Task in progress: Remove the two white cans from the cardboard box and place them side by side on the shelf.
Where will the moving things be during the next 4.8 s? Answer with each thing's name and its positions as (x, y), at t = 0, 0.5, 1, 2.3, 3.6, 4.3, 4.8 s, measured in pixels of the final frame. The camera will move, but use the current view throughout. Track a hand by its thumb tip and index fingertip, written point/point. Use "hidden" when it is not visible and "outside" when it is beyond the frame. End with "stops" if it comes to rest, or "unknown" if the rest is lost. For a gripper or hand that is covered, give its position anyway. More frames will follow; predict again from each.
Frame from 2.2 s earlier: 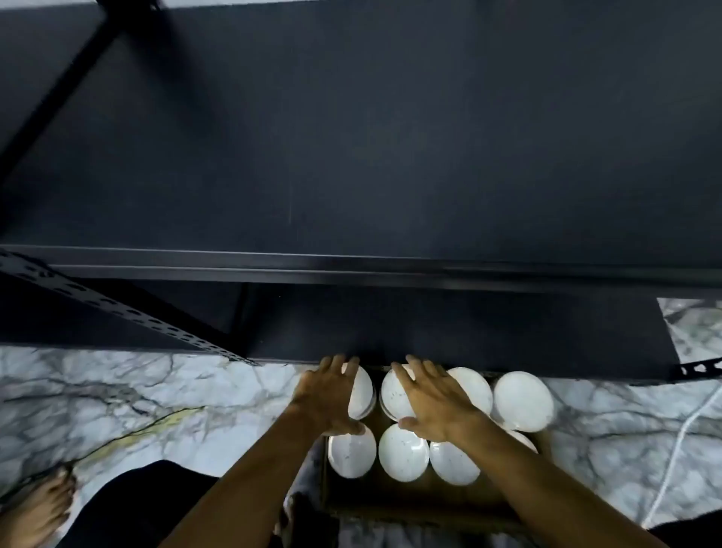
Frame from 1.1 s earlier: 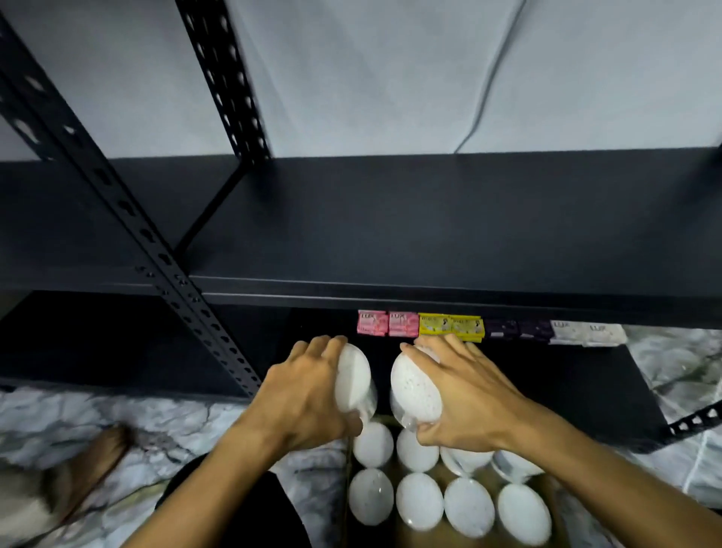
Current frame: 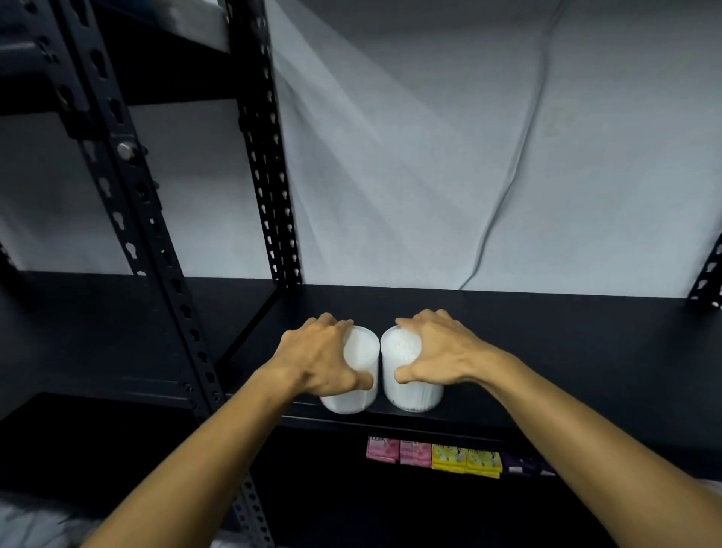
white cylindrical can: (351, 369) (352, 367) (330, 319) (316, 278) (308, 277) stops
white cylindrical can: (411, 368) (410, 365) (382, 318) (346, 279) stops
left hand: (374, 378)/(353, 318) (354, 404)/(349, 344) (329, 325)/(334, 297) (311, 285)/(313, 257) outside/(490, 536) outside outside/(491, 538)
right hand: (396, 375)/(395, 315) (414, 402)/(408, 341) (384, 344)/(378, 310) (347, 290)/(342, 255) outside/(532, 537) outside outside

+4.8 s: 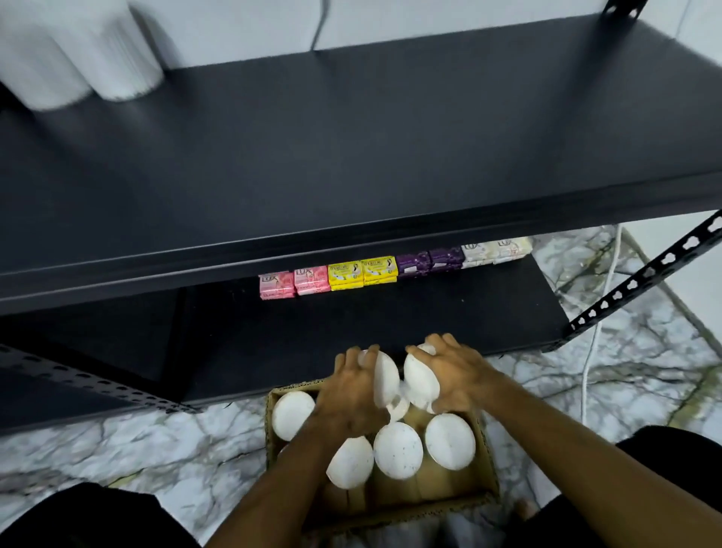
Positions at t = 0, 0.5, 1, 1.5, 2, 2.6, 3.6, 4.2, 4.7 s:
white cylindrical can: (381, 380) (264, 351) (152, 196) (173, 174) (162, 168) (191, 136) (199, 55) stops
white cylindrical can: (422, 379) (369, 349) (281, 189) (272, 156) (261, 150) (286, 123) (267, 46) stops
left hand: (390, 411)/(375, 340) (271, 417)/(249, 252) (135, 223)/(109, 42) (173, 172)/(138, 66) (155, 220)/(100, 72) (165, 199)/(156, 106) (178, 55)/outside stops
right hand: (429, 406)/(407, 341) (374, 423)/(322, 277) (249, 222)/(206, 65) (213, 164)/(217, 52) (237, 199)/(185, 47) (283, 175)/(255, 95) (241, 46)/outside (243, 46)/outside (244, 48)/outside

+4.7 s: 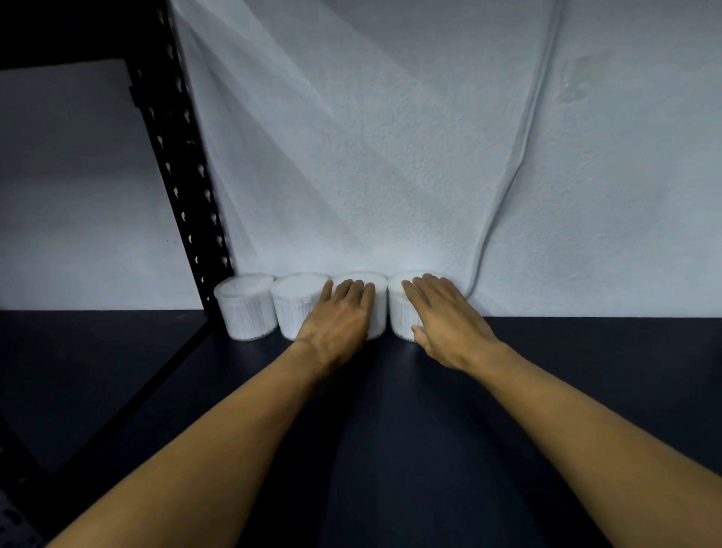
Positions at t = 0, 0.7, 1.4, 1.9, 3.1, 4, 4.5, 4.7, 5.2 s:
white cylindrical can: hidden hidden outside outside outside (310, 523) (333, 498) (333, 506) (335, 466)
white cylindrical can: hidden hidden outside outside outside (450, 547) (448, 510) (447, 512) (446, 481)
left hand: (359, 318)/(367, 281) (354, 506)/(338, 439) outside outside outside outside/(335, 415) (365, 547)/(350, 401) outside/(340, 380) outside/(327, 469)
right hand: (411, 324)/(405, 276) (456, 501)/(461, 421) outside outside outside outside/(398, 423) outside/(410, 415) outside/(429, 395) outside/(443, 468)

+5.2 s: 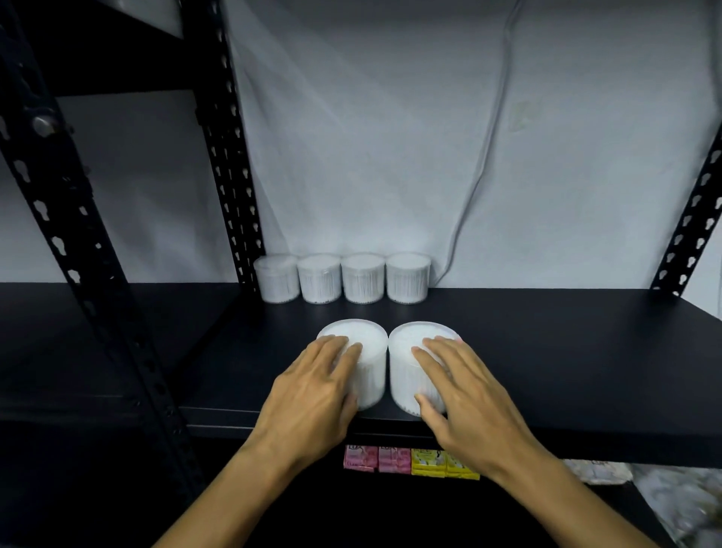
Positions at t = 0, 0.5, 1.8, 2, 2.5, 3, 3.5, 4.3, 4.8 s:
white cylindrical can: (354, 364) (359, 321) (364, 300) stops
white cylindrical can: (422, 368) (415, 319) (409, 302) stops
left hand: (350, 404)/(353, 355) (358, 343)/(359, 308) (360, 318)/(361, 286) (364, 322)/(362, 289) (417, 431)/(409, 391) outside outside outside outside/(393, 530)
right hand: (421, 396)/(419, 352) (413, 337)/(413, 303) (412, 318)/(412, 283) (410, 321)/(413, 283) (475, 435)/(471, 399) outside outside outside outside/(445, 538)

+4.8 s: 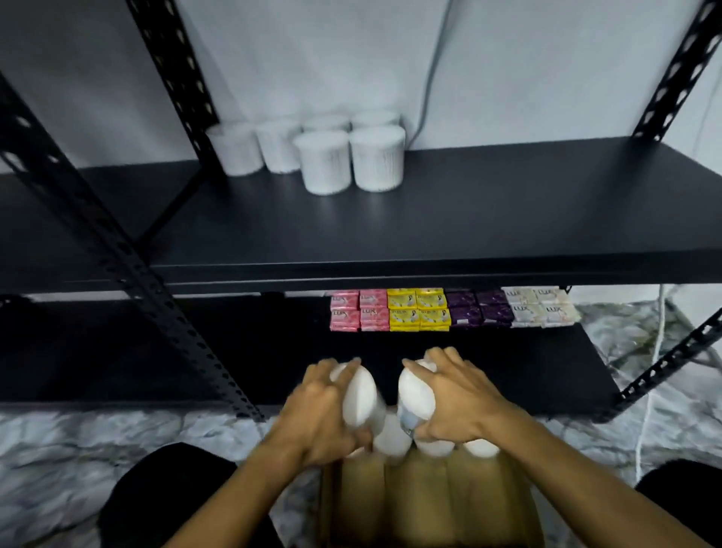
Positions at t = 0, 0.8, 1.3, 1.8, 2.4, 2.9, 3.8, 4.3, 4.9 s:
white cylindrical can: (360, 400) (237, 229) (237, 225) (233, 221) (226, 210) (217, 185) (227, 170) stops
white cylindrical can: (417, 398) (311, 215) (294, 210) (289, 207) (282, 201) (269, 180) (274, 169) stops
left hand: (372, 434)/(358, 351) (252, 232)/(228, 174) (253, 217)/(229, 177) (248, 232)/(227, 174) (217, 245)/(215, 210) (209, 197)/(208, 166) (215, 177)/(214, 151) (215, 176)/(212, 141) (272, 201)/(260, 164)
right hand: (414, 431)/(402, 354) (295, 222)/(302, 157) (266, 213)/(296, 180) (276, 224)/(273, 154) (281, 218)/(269, 177) (263, 187)/(254, 161) (272, 180)/(264, 159) (270, 181)/(255, 137) (334, 206)/(333, 163)

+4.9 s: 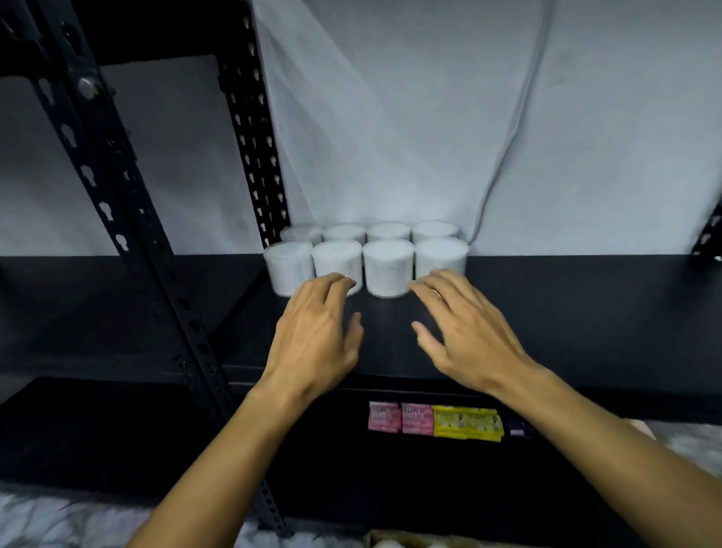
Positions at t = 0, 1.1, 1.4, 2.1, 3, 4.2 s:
white cylindrical can: hidden outside outside outside (457, 407) (419, 346)
white cylindrical can: hidden outside outside outside (548, 419) (492, 348)
left hand: (358, 317)/(348, 282) outside outside outside/(502, 541) (477, 452)/(439, 355) (447, 360)/(411, 290)
right hand: (417, 325)/(416, 284) outside outside/(542, 547) outside/(548, 536) (539, 461)/(531, 371) (477, 358)/(488, 285)

